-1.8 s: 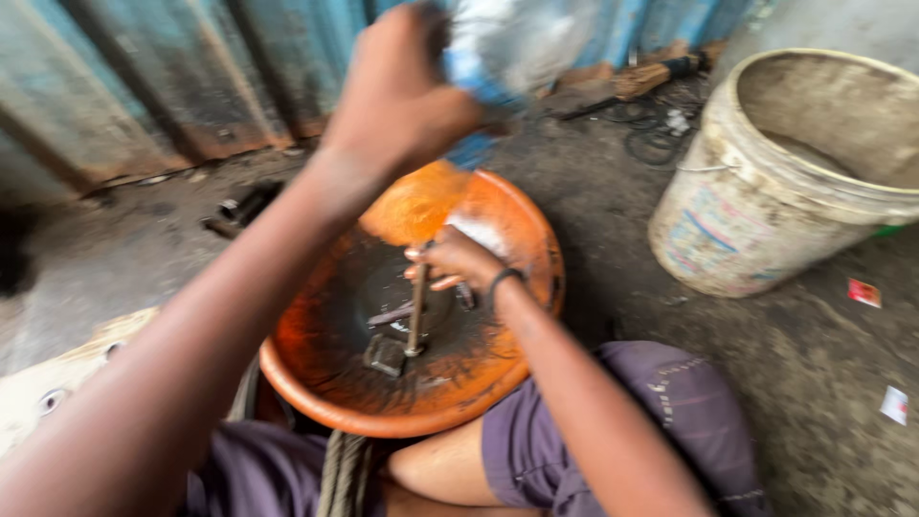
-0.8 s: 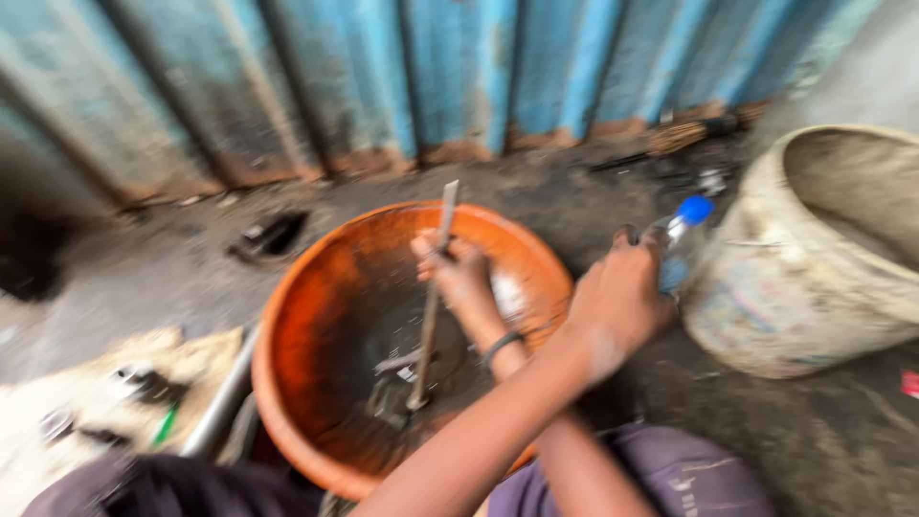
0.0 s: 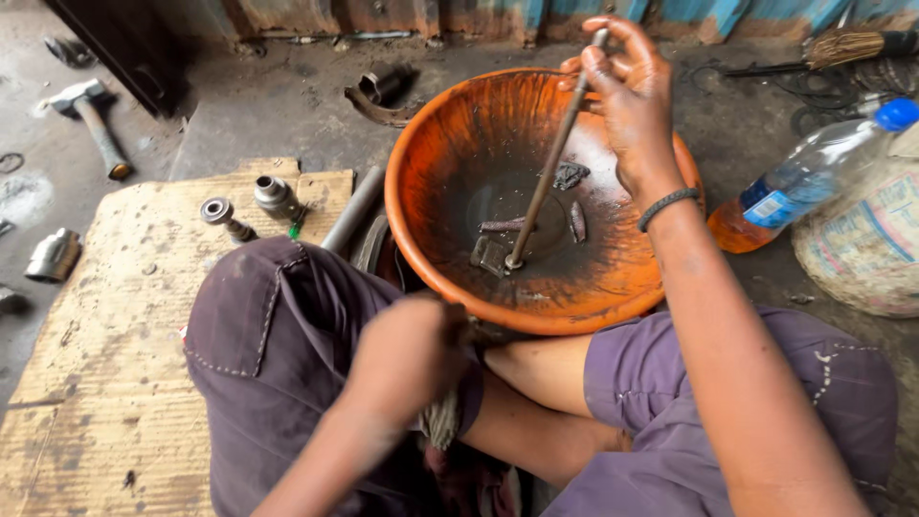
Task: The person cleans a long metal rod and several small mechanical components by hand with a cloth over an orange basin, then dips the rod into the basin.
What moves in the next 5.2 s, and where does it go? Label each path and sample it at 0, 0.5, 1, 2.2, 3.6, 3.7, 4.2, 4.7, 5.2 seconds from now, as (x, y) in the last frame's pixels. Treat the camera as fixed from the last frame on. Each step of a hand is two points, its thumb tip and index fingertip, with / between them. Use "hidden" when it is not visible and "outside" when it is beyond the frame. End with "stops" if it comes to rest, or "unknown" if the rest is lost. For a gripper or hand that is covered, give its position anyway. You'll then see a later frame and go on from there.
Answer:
long metal rod with flanged head: (554, 155) (505, 210) (491, 226) hidden (623, 41) (629, 51) (684, 115) (657, 76) (598, 151)
olive and maroon cloth rag: (445, 424) outside (433, 514) (515, 162) (622, 101) (624, 116) (548, 229) (656, 152) (488, 291)
left hand: (455, 341)/(458, 322) (494, 436)/(477, 396) outside (495, 151)/(489, 93) (608, 106)/(589, 51) (612, 125)/(593, 85) (518, 229)/(517, 201) (617, 139)/(609, 105) (459, 251)/(461, 208)
right hand: (588, 58)/(588, 33) (519, 123)/(517, 102) (499, 134)/(502, 129) (527, 128)/(515, 117) (598, 55)/(609, 27) (602, 54)/(624, 23) (820, 15)/(842, 2) (646, 72)/(653, 61) (739, 67)/(738, 52)

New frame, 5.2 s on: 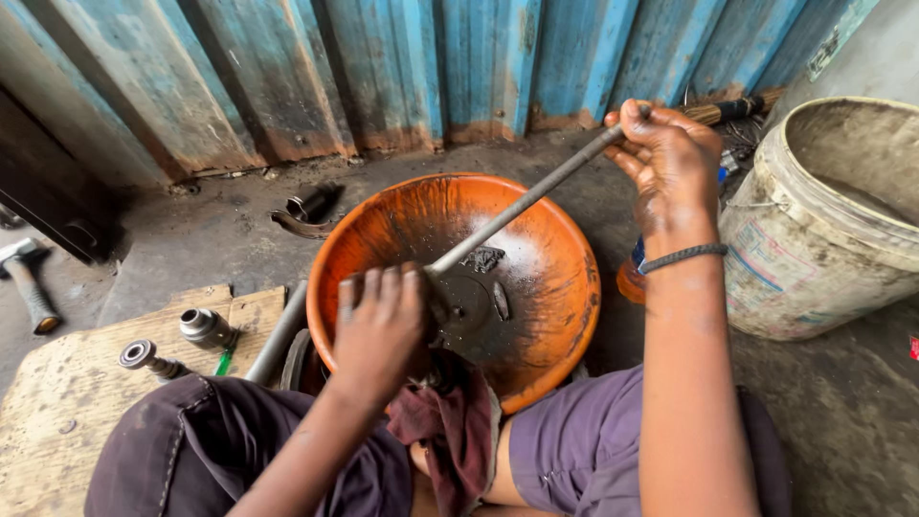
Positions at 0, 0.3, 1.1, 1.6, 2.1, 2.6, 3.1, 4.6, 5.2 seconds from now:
long metal rod with flanged head: (524, 201) (518, 213) (572, 190) (572, 193) (552, 192) (546, 230) (517, 240) (473, 233) (375, 208)
olive and maroon cloth rag: (435, 345) (429, 333) (308, 288) (375, 358) (406, 355) (429, 386) (431, 343) (361, 288) (327, 246)
left hand: (410, 307)/(407, 266) (398, 320)/(405, 265) (209, 245)/(196, 225) (322, 314)/(357, 317) (382, 320)/(407, 329) (435, 326)/(455, 337) (395, 298)/(427, 289) (349, 257)/(356, 236) (333, 248)/(334, 224)
right hand: (633, 117)/(631, 105) (635, 118)/(629, 118) (658, 60)/(653, 54) (668, 65)/(663, 60) (643, 59)/(637, 53) (658, 92)/(652, 101) (625, 167)/(621, 167) (564, 211)/(555, 208) (474, 233)/(471, 237)

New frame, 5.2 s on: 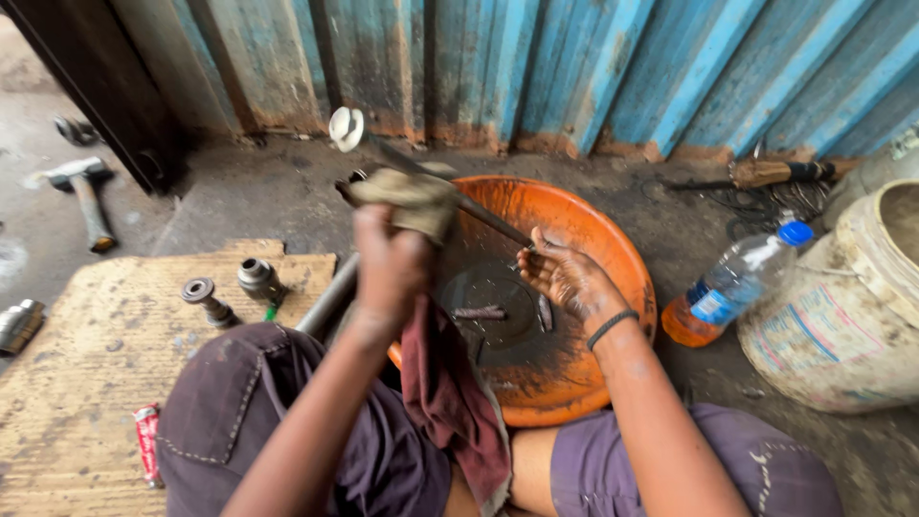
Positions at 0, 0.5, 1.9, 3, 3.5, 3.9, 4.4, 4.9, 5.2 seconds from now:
long metal rod with flanged head: (452, 194) (445, 90) (581, 236) (505, 227) (107, 283) (18, 282) outside (0, 325) (111, 331)
olive and maroon cloth rag: (409, 223) (443, 213) (484, 303) (416, 345) (227, 419) (320, 487) outside (388, 516) outside
left hand: (415, 226)/(420, 202) (447, 212)/(447, 199) (482, 326)/(480, 307) (382, 359)/(380, 311) (118, 503)/(177, 467) outside outside outside outside/(223, 513)
right hand: (538, 238)/(531, 241) (459, 265)/(446, 277) (649, 174)/(635, 186) (619, 142)/(599, 148) (173, 68)/(169, 73) unknown

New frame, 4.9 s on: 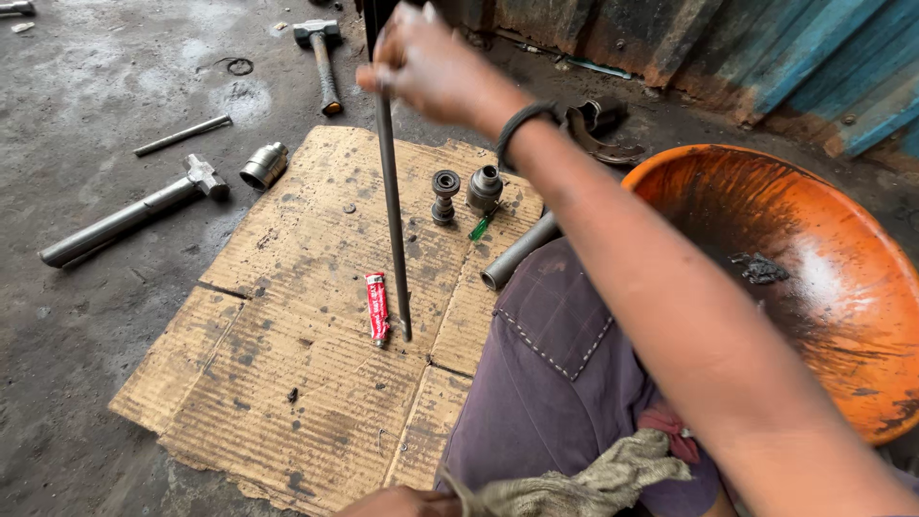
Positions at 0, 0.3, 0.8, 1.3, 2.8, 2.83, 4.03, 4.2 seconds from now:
long metal rod with flanged head: (391, 187) (408, 214) (422, 252) (429, 230) stops
olive and maroon cloth rag: (582, 484) (549, 490) (644, 412) stops
long thin metal rod: hidden hidden hidden hidden outside outside (911, 510) outside
left hand: (433, 454)/(452, 424) (413, 441)/(427, 407) (343, 405)/(360, 372) (406, 204)/(409, 204) (875, 302)/(899, 274) (872, 294)/(899, 269) (804, 254)/(808, 259) (803, 251)/(808, 254)
right hand: (356, 82)/(383, 95) (376, 92)/(395, 105) (412, 153)/(437, 153) (455, 121)/(458, 121) outside outside (912, 500)/outside outside

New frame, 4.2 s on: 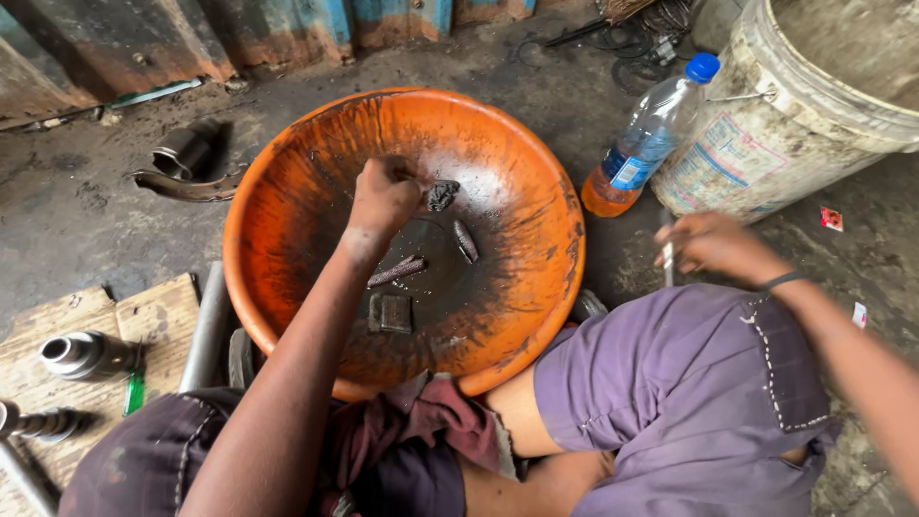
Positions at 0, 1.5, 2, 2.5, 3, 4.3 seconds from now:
long thin metal rod: (668, 264) (504, 89) (512, 109) (501, 127) (489, 128) (467, 150)
dark blue scrubbing wad: hidden hidden (408, 238) (412, 251) (376, 228) (393, 256)
left hand: (413, 181)/(421, 178) (375, 169)/(384, 168) (386, 225)/(383, 228) (401, 268)/(402, 262) (358, 234)/(353, 232) (357, 244)/(357, 245)
right hand: (666, 243)/(662, 247) outside/(521, 0) (573, 22)/(551, 36) (573, 63)/(553, 72) (565, 68)/(546, 79) (545, 84)/(548, 114)

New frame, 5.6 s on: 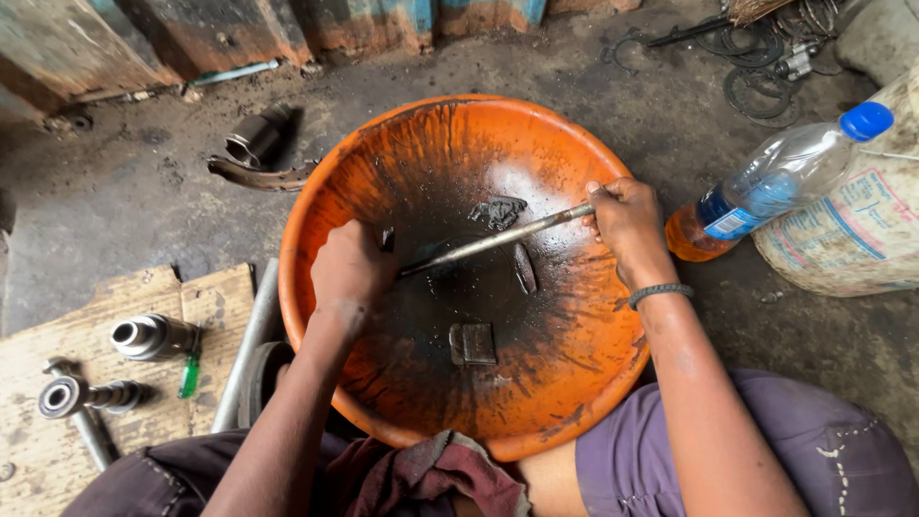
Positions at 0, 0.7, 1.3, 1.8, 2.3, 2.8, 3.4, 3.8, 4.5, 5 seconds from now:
long thin metal rod: (505, 237) (516, 231) (499, 238) (531, 208) (518, 209) (536, 209) (597, 167) (599, 170) (586, 173) (585, 179)
small dark square block: (472, 343) (472, 343) (472, 343) (472, 343) (485, 372) (454, 344) (412, 263) (443, 252) (509, 229) (455, 260)
dark blue scrubbing wad: (412, 258) (416, 267) (437, 256) hidden hidden hidden hidden (443, 280) hidden hidden
left hand: (387, 248)/(376, 245) (400, 269)/(390, 270) (402, 240)/(393, 236) (421, 305)/(421, 298) (471, 340)/(480, 344) (439, 325)/(448, 319) (418, 249)/(399, 252) (407, 281)/(402, 268) (483, 227)/(475, 213) (455, 239)/(442, 240)
right hand: (588, 184)/(586, 205) (580, 188)/(588, 173) (548, 201)/(560, 193) (575, 157)/(577, 145) (583, 165)/(583, 156) (588, 163)/(590, 158) (656, 112)/(668, 111) (660, 108)/(671, 100) (635, 117)/(649, 98) (630, 116)/(656, 115)

